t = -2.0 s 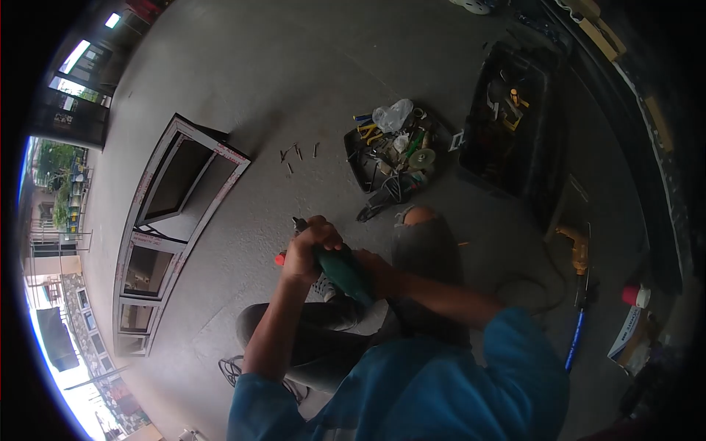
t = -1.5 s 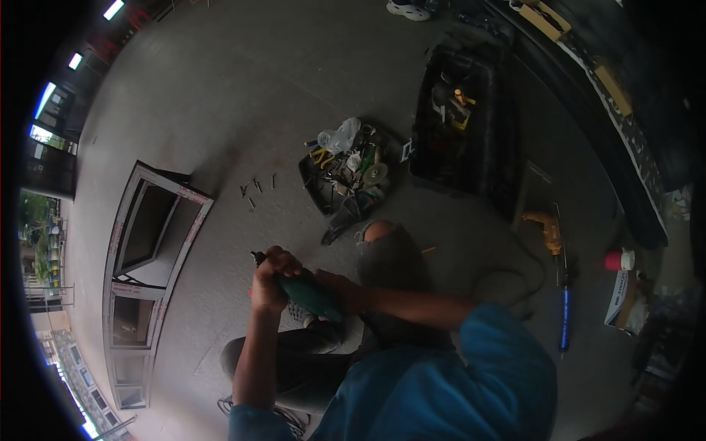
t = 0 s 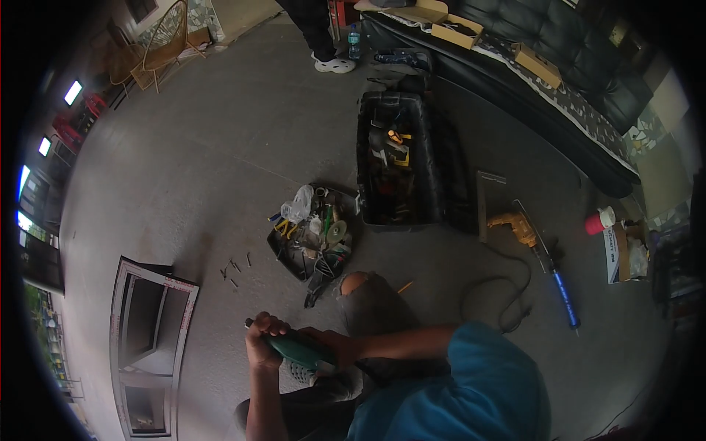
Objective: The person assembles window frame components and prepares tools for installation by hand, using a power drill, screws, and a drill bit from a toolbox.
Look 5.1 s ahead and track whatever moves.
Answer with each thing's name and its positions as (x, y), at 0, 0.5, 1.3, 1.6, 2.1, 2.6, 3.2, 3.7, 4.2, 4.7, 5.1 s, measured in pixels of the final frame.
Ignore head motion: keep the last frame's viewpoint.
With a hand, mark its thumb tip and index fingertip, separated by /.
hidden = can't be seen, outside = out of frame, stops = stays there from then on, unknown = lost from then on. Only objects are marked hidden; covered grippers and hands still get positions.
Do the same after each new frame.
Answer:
green power drill: (296, 348) (295, 353) (292, 349) (289, 354) (277, 371) (254, 392) (211, 381) (153, 350) (157, 354) (152, 348) (150, 347)
aluminum window frame: (150, 353) (150, 353) (150, 353) (150, 353) (150, 353) (150, 353) (150, 353) (150, 353) (141, 338) stops
left hand: (265, 321)/(263, 329) (265, 324)/(262, 332) (262, 320)/(268, 328) (258, 324)/(261, 334) (244, 348)/(246, 358) (222, 380)/(233, 379) (198, 379)/(204, 378) (152, 349)/(156, 350) (155, 359)/(156, 360) (149, 357)/(150, 357) (147, 354)/(150, 355)
right hand: (320, 377)/(296, 335) (318, 379)/(294, 334) (312, 373)/(294, 334) (311, 373)/(289, 335) (300, 383)/(272, 354) (286, 398)/(256, 382) (204, 340)/(204, 337) (109, 257)/(108, 253) (133, 279)/(134, 269) (133, 284)/(135, 274) (133, 287)/(135, 278)

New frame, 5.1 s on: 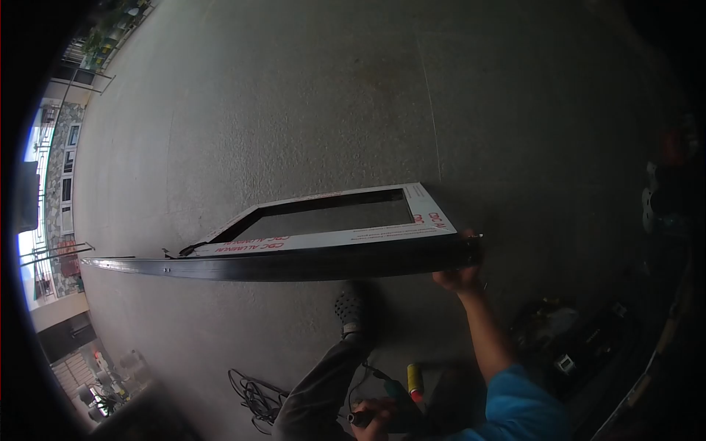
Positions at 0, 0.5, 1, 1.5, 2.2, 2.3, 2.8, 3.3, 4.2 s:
green power drill: (397, 412) (386, 417) (376, 410) (372, 414) outside outside outside outside outside
aluminum window frame: (287, 249) (298, 246) (233, 259) stops
left hand: (378, 412)/(377, 410) (392, 429)/(390, 427) (379, 423)/(377, 422) (372, 426)/(371, 420) outside outside outside outside outside
right hand: (431, 267)/(445, 244) (422, 235)/(428, 229) (375, 269)/(379, 257) (339, 200)/(341, 195) (462, 343)/(463, 342) (465, 351)/(466, 349) outside outside outside

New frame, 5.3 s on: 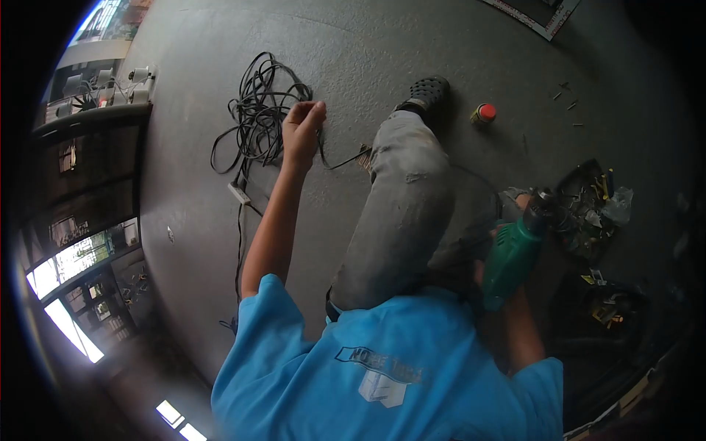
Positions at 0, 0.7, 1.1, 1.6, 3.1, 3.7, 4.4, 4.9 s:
green power drill: (513, 254) (502, 240) (482, 251) (486, 249) (477, 233) (478, 234) (495, 243) (507, 271)
small brown sandpaper piece: (365, 158) hidden hidden (479, 192) hidden hidden (543, 181) (545, 197)
left hand: (321, 105)/(322, 108) (369, 163)/(365, 156) (470, 151)/(471, 100) (533, 228)/(515, 225) (516, 184)/(505, 190) (515, 200)/(505, 200) (561, 156)/(549, 184) (609, 211)/(601, 201)
right hand: (476, 263)/(487, 237) (488, 249)/(489, 231) (466, 267)/(493, 240) (457, 265)/(487, 233) (453, 257)/(484, 227) (449, 258)/(478, 226) (465, 276)/(506, 254) (481, 302)/(495, 264)

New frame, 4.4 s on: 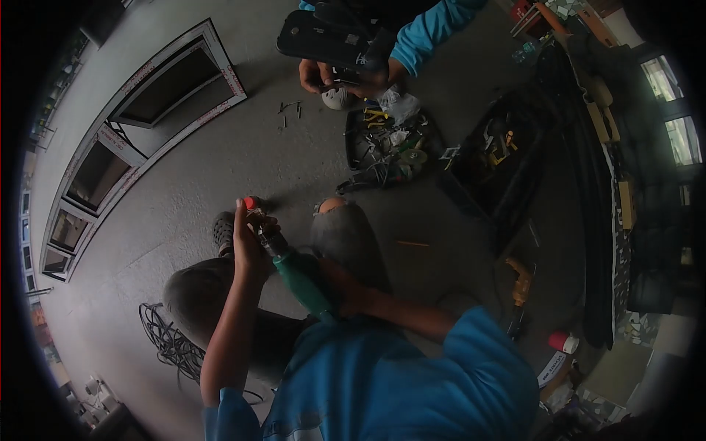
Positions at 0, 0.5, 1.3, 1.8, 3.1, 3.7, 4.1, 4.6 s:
green power drill: (298, 276) (338, 271) (355, 280) (340, 276) (326, 277) (331, 265) (361, 283) (317, 269)
long drill bit: hidden hidden (329, 109) (285, 167) (276, 181) (292, 174) (334, 199) (286, 203)
small brown sandpaper piece: (257, 222) (269, 225) (287, 230) (287, 230) hidden hidden (289, 217) (274, 215)
left hand: (240, 202)/(265, 215) (330, 149)/(327, 151) (320, 116)/(317, 114) (271, 182)/(283, 173) (252, 197)/(281, 199) (243, 181)/(278, 178) (282, 217)/(269, 221) (272, 219)/(271, 214)
right hand: (317, 310)/(308, 272) (345, 308)/(333, 276) (366, 308)/(342, 282) (346, 299)/(329, 274) (332, 297)/(319, 268) (336, 301)/(327, 272) (352, 321)/(346, 304) (323, 299)/(313, 274)

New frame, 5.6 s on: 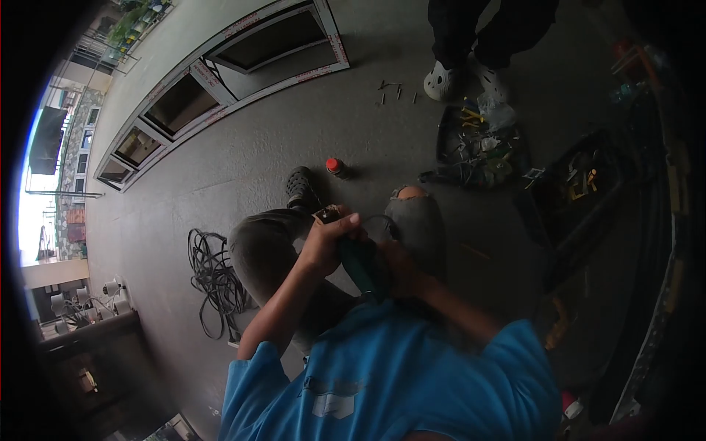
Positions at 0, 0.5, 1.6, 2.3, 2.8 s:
green power drill: (360, 259) (358, 254) (345, 258) (332, 259) (332, 255)
long drill bit: (316, 198) (304, 205) (290, 198) (275, 205) (279, 201)
left hand: (355, 216)/(350, 225) (350, 214)/(340, 220) (330, 222)/(325, 224) (310, 220)/(307, 226) (300, 227)/(314, 231)
right hand: (370, 283)/(371, 249) (366, 274)/(369, 239) (360, 281)/(357, 251) (347, 275)/(345, 255) (364, 267)/(346, 231)

